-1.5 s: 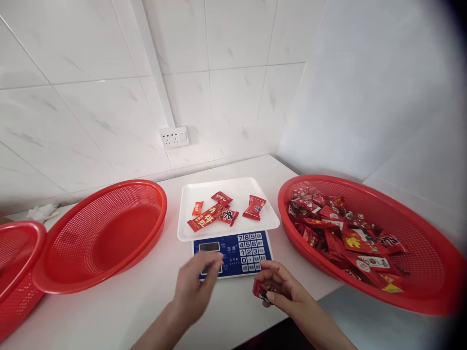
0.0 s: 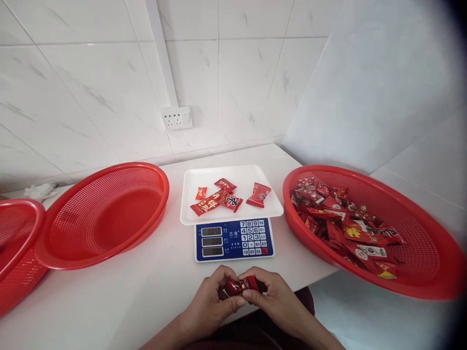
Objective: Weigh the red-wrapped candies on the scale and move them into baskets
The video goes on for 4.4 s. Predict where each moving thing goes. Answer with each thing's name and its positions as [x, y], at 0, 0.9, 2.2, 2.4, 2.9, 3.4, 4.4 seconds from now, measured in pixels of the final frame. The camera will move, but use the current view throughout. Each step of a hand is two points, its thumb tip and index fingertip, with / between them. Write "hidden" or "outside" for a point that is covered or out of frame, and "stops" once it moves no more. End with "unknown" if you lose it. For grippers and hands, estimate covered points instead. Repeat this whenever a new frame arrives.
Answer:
dark red and black candy: [241, 286] [259, 205] [241, 191] stops
red square candy packet: [258, 194] [258, 194] [258, 194] [258, 194] [258, 194] [258, 194] [277, 234]
left hand: [246, 299]/[236, 287] [232, 281]/[233, 264] [236, 283]/[242, 279] [236, 281]/[241, 277] [218, 219]/[223, 212] [235, 210]/[245, 193] [282, 244]/[281, 218]
right hand: [241, 291]/[239, 289] [269, 222]/[265, 214] [276, 241]/[272, 249] [277, 242]/[273, 250] [287, 250]/[282, 262] [288, 251]/[281, 260] [294, 260]/[278, 261]

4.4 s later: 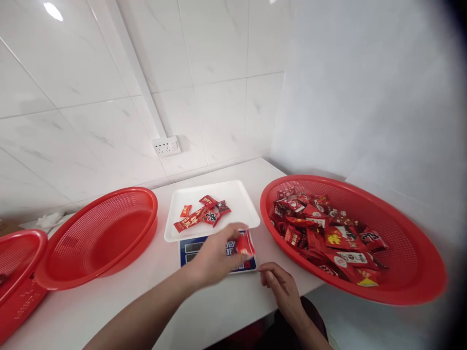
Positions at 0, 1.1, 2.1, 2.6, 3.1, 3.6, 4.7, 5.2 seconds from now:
red square candy packet: [244, 244] [216, 290] [223, 211] [224, 210] [228, 211] [232, 213] stops
left hand: [247, 253]/[247, 228] [219, 298]/[220, 285] [210, 283]/[216, 271] [209, 282]/[215, 269] [208, 283]/[214, 269] [207, 285]/[214, 270] [176, 246]/[179, 237] [206, 223]/[214, 211]
right hand: [266, 270]/[257, 274] [216, 286]/[222, 298] [218, 204]/[220, 200] [218, 202]/[218, 201] [205, 200]/[204, 201] [184, 212]/[182, 210] [220, 305]/[214, 297] [217, 304]/[214, 302]

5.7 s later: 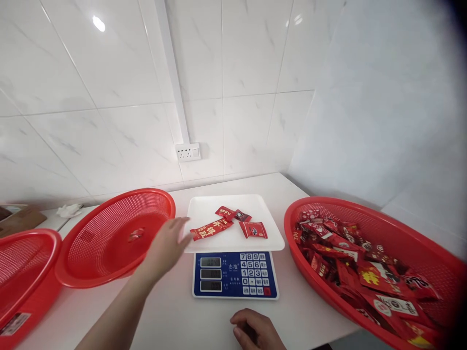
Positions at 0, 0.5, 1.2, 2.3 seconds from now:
dark red and black candy: [242, 216] [242, 216] [242, 216] [248, 225]
long red candy bar with gold lettering: [212, 228] [193, 225] [125, 252] [125, 252]
small red candy with gold text: [225, 212] [225, 212] [224, 209] [125, 236]
left hand: [188, 231]/[187, 218] [173, 228]/[182, 225] [224, 212]/[226, 209] [252, 233]/[253, 226]

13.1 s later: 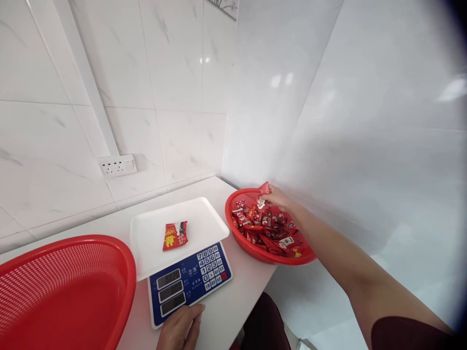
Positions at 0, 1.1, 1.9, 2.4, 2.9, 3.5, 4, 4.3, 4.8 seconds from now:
handful of red candies: [263, 195] [192, 231] [190, 237] stops
red candy with white dots: hidden hidden hidden [258, 217] [238, 215] [208, 212] [203, 231] stops
small orange-red candy: hidden hidden hidden hidden hidden hidden [221, 236] [203, 304] [216, 298]
dark red shiny candy: hidden hidden hidden hidden hidden [218, 226] [228, 262] [213, 317] [203, 318]
left hand: [200, 319]/[206, 309] [204, 329]/[213, 321] [207, 331]/[215, 325] [206, 330]/[213, 324] [205, 329]/[213, 323] [204, 328]/[212, 321] [210, 327]/[214, 304] [214, 322]/[219, 301] [212, 319]/[215, 310]
right hand: [258, 198]/[258, 192] [193, 218]/[189, 204] [258, 216]/[258, 215] [257, 218]/[257, 216] unknown

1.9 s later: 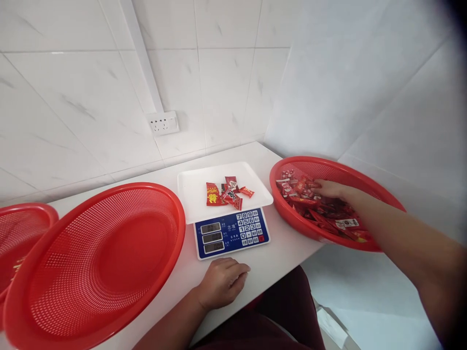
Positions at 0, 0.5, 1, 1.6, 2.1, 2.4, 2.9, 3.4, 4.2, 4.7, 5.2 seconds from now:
red candy with white dots: hidden [308, 188] [284, 183] [251, 175] [243, 193] stops
small orange-red candy: hidden hidden hidden hidden [270, 200] [242, 254] [257, 253] [247, 264] [247, 273] [248, 268] [245, 266]
dark red shiny candy: hidden hidden hidden [262, 190] [276, 226] [252, 267] [242, 264] [234, 267] hidden hidden hidden
left hand: [245, 274]/[251, 272] [244, 273]/[250, 271] [243, 272]/[250, 270] [242, 271]/[249, 268] [250, 273]/[252, 257] [255, 271]/[257, 256] [251, 268]/[253, 261] [248, 267]/[249, 263] [256, 278]/[256, 268] [257, 274]/[256, 263] [253, 269]/[255, 262]

